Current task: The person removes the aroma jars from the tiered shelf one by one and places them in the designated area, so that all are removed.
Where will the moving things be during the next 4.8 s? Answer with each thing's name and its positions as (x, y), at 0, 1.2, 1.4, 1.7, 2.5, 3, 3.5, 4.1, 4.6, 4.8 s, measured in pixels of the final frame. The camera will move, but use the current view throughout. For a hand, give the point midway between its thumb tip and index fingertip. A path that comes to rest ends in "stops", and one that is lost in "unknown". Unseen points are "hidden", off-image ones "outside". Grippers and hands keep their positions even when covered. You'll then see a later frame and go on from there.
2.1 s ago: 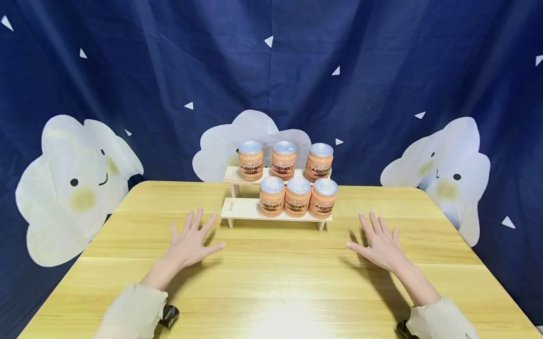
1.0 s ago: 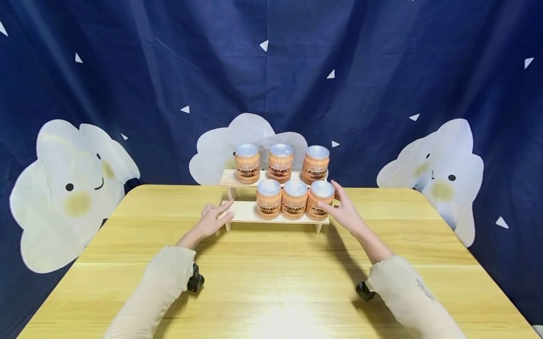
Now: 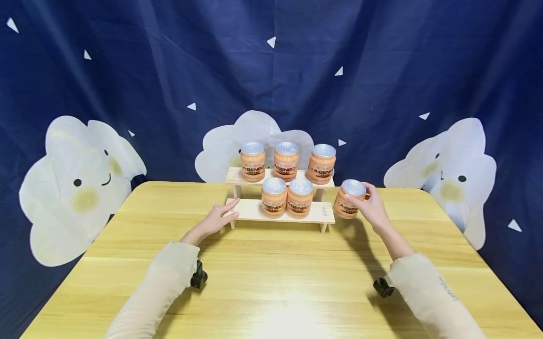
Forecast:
orange aroma jar with silver lid: (300, 199) (300, 199) (300, 199) (300, 199) (300, 199) (299, 199) (306, 201) (341, 207) (368, 208) (371, 207)
right hand: (351, 189) (354, 186) (360, 184) (357, 185) (315, 196) (302, 188) (305, 191) (344, 197) (371, 198) (374, 197)

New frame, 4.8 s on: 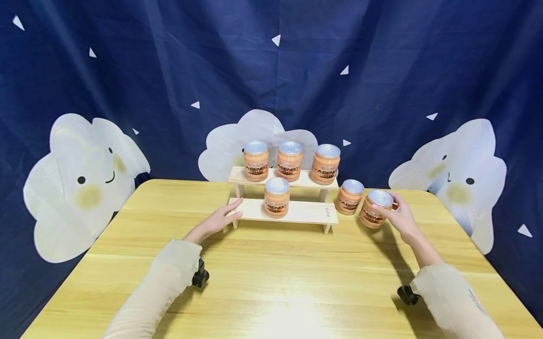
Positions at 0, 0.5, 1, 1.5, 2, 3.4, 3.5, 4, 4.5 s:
orange aroma jar with silver lid: (277, 198) (277, 198) (277, 198) (277, 198) (277, 198) (279, 198) (283, 199) (313, 202) (349, 206)
right hand: (379, 198) (378, 194) (381, 188) (374, 180) (325, 190) (277, 189) (281, 190) (313, 194) (352, 198)

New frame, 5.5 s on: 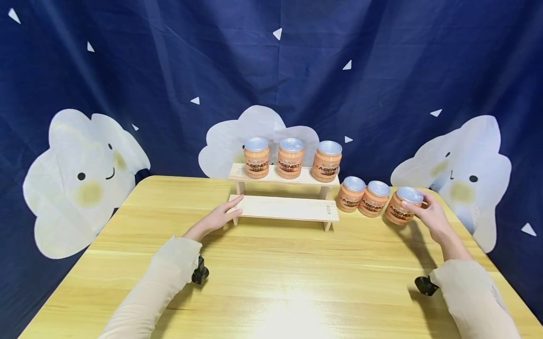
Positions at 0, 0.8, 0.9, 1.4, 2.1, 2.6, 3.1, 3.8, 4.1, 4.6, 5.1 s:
orange aroma jar with silver lid: (327, 161) (327, 161) (327, 161) (327, 161) (327, 161) (331, 164) (356, 182) (359, 213) stops
right hand: (409, 198) (410, 188) (411, 182) (371, 159) (331, 148) (335, 152) (359, 171) (362, 203) (361, 205) (361, 204) (362, 187)

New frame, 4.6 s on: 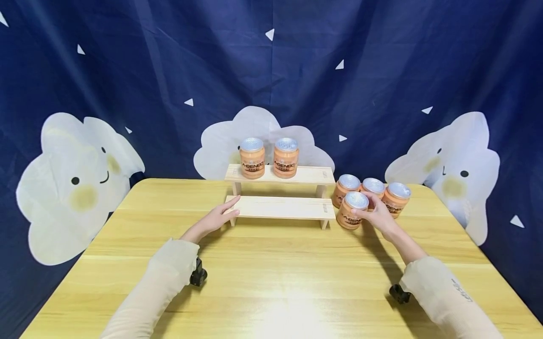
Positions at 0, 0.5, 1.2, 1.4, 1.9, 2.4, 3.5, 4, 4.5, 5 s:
orange aroma jar with silver lid: (286, 157) (286, 157) (286, 157) (286, 157) (286, 158) (292, 163) (381, 183) (392, 206) (378, 215) (375, 214)
right hand: (356, 201) (357, 185) (310, 161) (300, 156) (285, 147) (293, 152) (385, 174) (396, 199) (383, 208) (379, 207)

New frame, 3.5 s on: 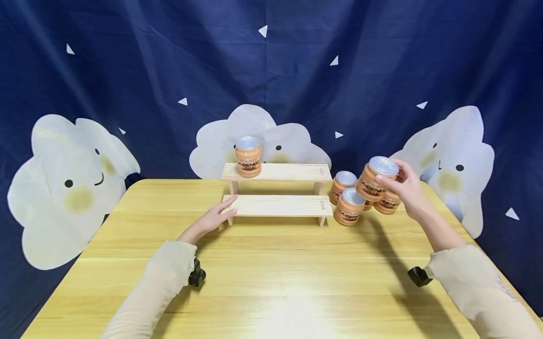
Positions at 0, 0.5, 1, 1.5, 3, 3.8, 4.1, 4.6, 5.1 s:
orange aroma jar with silver lid: (378, 179) (389, 202) (375, 211) stops
orange aroma jar with silver lid: (248, 156) (248, 156) (248, 156) (248, 156) (248, 156) (248, 156) (252, 158) (281, 157) (326, 165)
right hand: (381, 170) (393, 195) (379, 204) (376, 203) (276, 157) (245, 145) (249, 147) (282, 147) (328, 154)

